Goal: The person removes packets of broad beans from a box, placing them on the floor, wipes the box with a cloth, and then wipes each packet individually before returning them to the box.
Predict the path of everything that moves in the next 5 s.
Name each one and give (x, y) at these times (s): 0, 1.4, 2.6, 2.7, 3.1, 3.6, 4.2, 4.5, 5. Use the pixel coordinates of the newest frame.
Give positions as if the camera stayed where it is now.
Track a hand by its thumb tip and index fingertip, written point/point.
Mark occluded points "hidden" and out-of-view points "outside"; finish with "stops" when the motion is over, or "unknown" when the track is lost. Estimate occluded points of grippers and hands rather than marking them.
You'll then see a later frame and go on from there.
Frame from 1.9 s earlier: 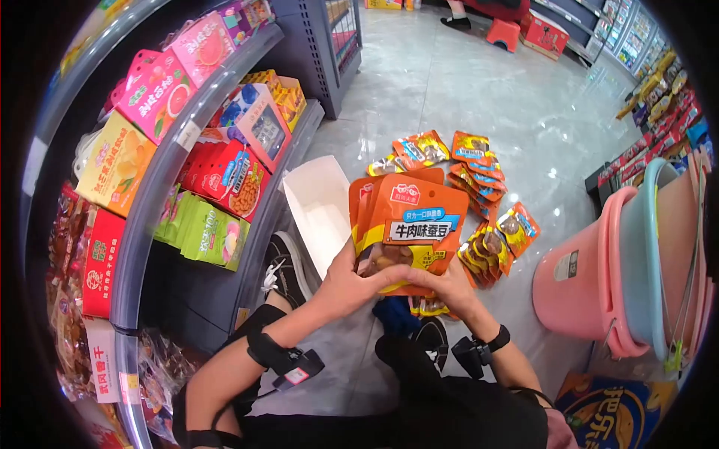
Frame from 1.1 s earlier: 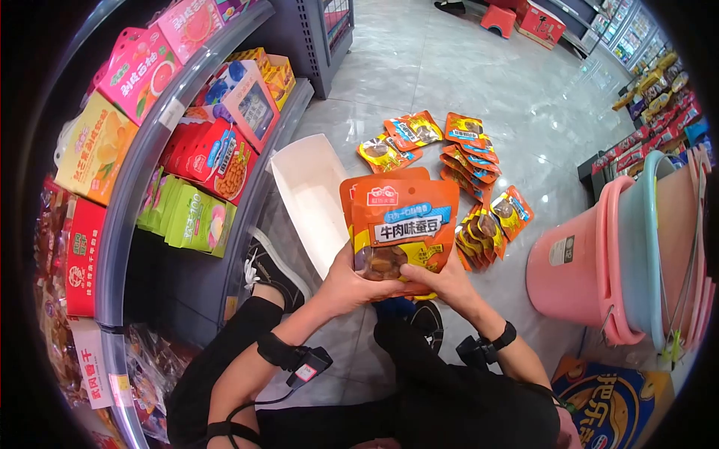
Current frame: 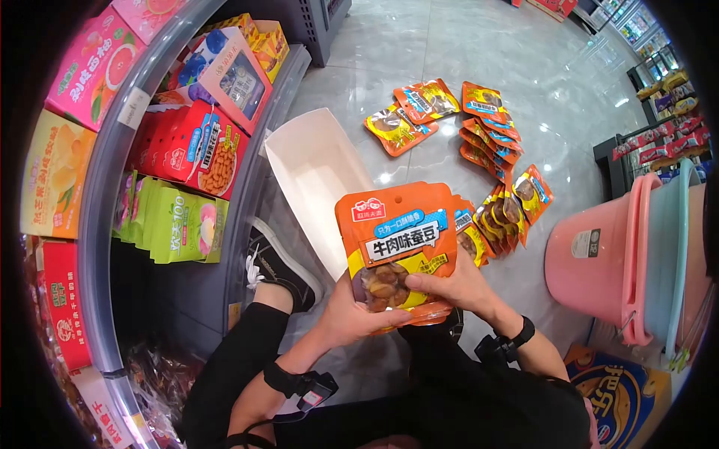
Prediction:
stack of orange broad bean packets: (398, 249) (422, 256) (435, 257) (440, 264) (449, 267) (453, 269) (448, 275) (438, 280) (431, 274)
left hand: (410, 319)/(398, 260) (426, 322)/(406, 264) (427, 291)/(412, 215) (430, 287)/(415, 221) (422, 290)/(423, 266) (407, 289)/(424, 285) (408, 284)/(427, 264) (407, 284)/(419, 274) (386, 272)/(389, 266)
right hand: (408, 282)/(410, 243) (430, 301)/(430, 245) (443, 296)/(459, 233) (444, 294)/(459, 237) (443, 289)/(461, 243) (446, 284)/(464, 243) (442, 293)/(457, 251) (439, 301)/(451, 257) (434, 297)/(447, 245)

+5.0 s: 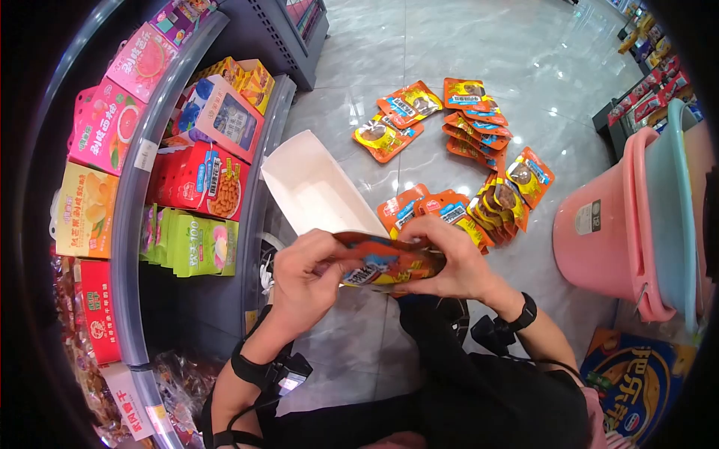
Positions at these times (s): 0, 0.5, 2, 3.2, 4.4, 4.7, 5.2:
stack of orange broad bean packets: (384, 260) (300, 173) (302, 181) stops
left hand: (349, 262)/(348, 256) (267, 167)/(264, 158) (317, 231)/(326, 211) (300, 380)/(283, 330) (312, 209)/(286, 177) (318, 210)/(290, 181) (293, 209)/(264, 181)
right hand: (404, 284)/(405, 233) (475, 214)/(480, 192) (392, 269)/(387, 259) (455, 242)/(455, 231) (470, 229)/(471, 216) (525, 198)/(532, 201) (507, 193)/(510, 189)

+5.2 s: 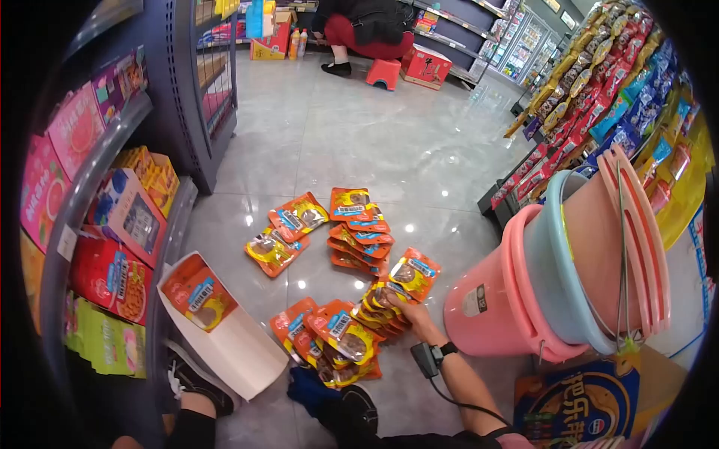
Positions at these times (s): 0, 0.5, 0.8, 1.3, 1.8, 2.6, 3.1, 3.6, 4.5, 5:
stack of orange broad bean packets: (382, 308) (382, 314) (372, 303) (328, 331) (296, 341) (209, 341) (222, 342) (268, 378) (295, 386) (286, 398)
dark blue cloth: (309, 387) (309, 387) (309, 387) (309, 387) (309, 387) (298, 385) (253, 372) (284, 327) (311, 313) (296, 344)
right hand: (391, 296)/(395, 290) (398, 301)/(390, 303) (391, 303)/(380, 302) (343, 342)/(347, 304) (300, 361)/(336, 308) (318, 404)/(300, 399) (276, 408)/(253, 391) (287, 342)/(288, 323) (312, 310)/(316, 307) (294, 369)/(281, 341)

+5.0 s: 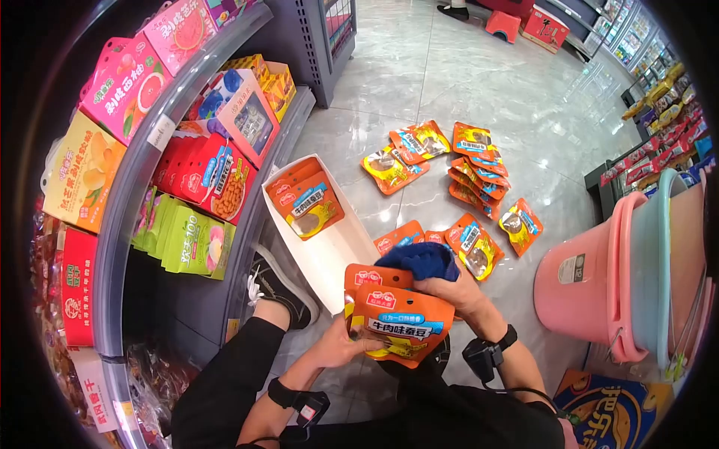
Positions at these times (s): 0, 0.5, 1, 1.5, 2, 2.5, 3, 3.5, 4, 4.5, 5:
stack of orange broad bean packets: (395, 317) (396, 313) (402, 331) (358, 263) (366, 280) (388, 285) (365, 279) (357, 279) (382, 286) (377, 286) (354, 272)
dark blue cloth: (420, 260) (467, 242) (405, 277) (357, 310) (447, 224) (450, 227) stops
left hand: (382, 347)/(385, 314) (369, 343)/(368, 299) (379, 349)/(384, 301) (365, 322)/(355, 291) (371, 325)/(361, 292) (372, 319)/(367, 287) (357, 313)/(359, 283) (336, 296)/(342, 278) (374, 320)/(360, 291) (377, 331)/(376, 299) (357, 307)/(355, 281)
right hand: (414, 285)/(402, 255) (492, 271)/(470, 238) (396, 282)/(399, 264) (372, 342)/(360, 318) (441, 237)/(457, 212) (412, 280)/(410, 253) (405, 283)/(406, 262) (405, 287)/(410, 263) (433, 274)/(411, 258) (394, 316)/(399, 270) (454, 238)/(457, 227)

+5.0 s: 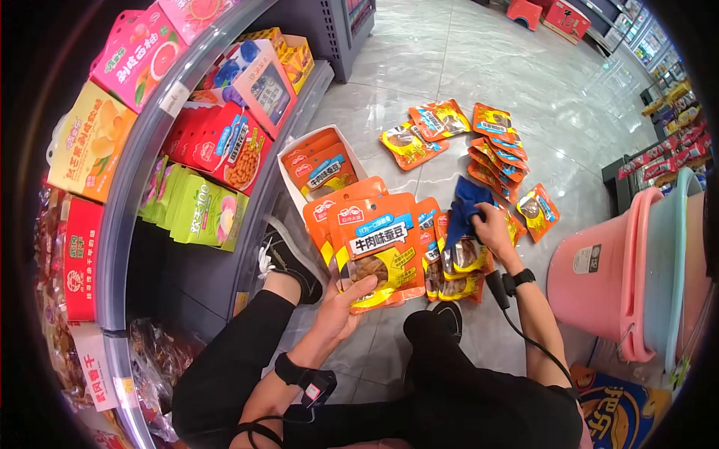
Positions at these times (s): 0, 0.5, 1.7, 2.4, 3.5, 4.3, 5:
stack of orange broad bean packets: (371, 245) (332, 235) (360, 232) (379, 251) (389, 252) (387, 250) (398, 265)
dark blue cloth: (465, 211) (366, 247) hidden (460, 204) stops
left hand: (372, 281)/(370, 255) (372, 286)/(371, 268) (349, 266)/(354, 244) (348, 270)/(357, 255) (391, 307)/(372, 261) (359, 279)/(367, 257) (410, 318)/(399, 278)
right hand: (472, 218)/(475, 207) (371, 287)/(370, 262) (452, 241)/(457, 213) (425, 268)/(420, 244) (416, 265)/(405, 252) (452, 261)/(434, 247) (404, 304)/(434, 248)

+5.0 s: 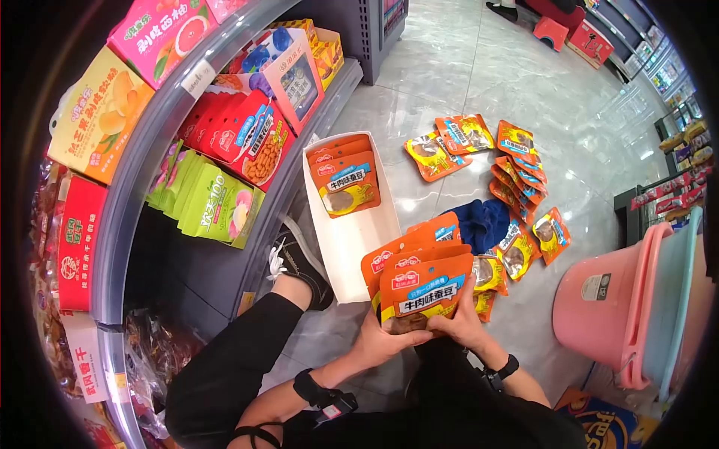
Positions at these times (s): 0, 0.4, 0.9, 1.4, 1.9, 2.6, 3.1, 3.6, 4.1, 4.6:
stack of orange broad bean packets: (420, 281) (419, 286) (432, 328) (435, 326) (432, 330) (368, 249) (347, 221) (356, 197) (358, 205) (358, 205)
loose pile of orange broad bean packets: (484, 278) (484, 278) (484, 278) (484, 278) (484, 278) (484, 278) (484, 278) (484, 278) (484, 278) (461, 267)
left hand: (429, 336)/(420, 294) (423, 337)/(423, 304) (424, 349)/(430, 304) (425, 346)/(426, 304) (423, 350)/(425, 304) (388, 314)/(408, 290) (402, 289)/(401, 276) (376, 229)/(364, 214) (405, 275)/(397, 255) (404, 296)/(405, 274)
right hand: (423, 321)/(456, 266) (419, 332)/(447, 263) (446, 345)/(448, 259) (448, 341)/(442, 293) (443, 340)/(444, 303) (389, 240)/(373, 215) (363, 212)/(349, 166) (501, 256)/(504, 249) (464, 304)/(479, 261) (483, 291)/(488, 259)

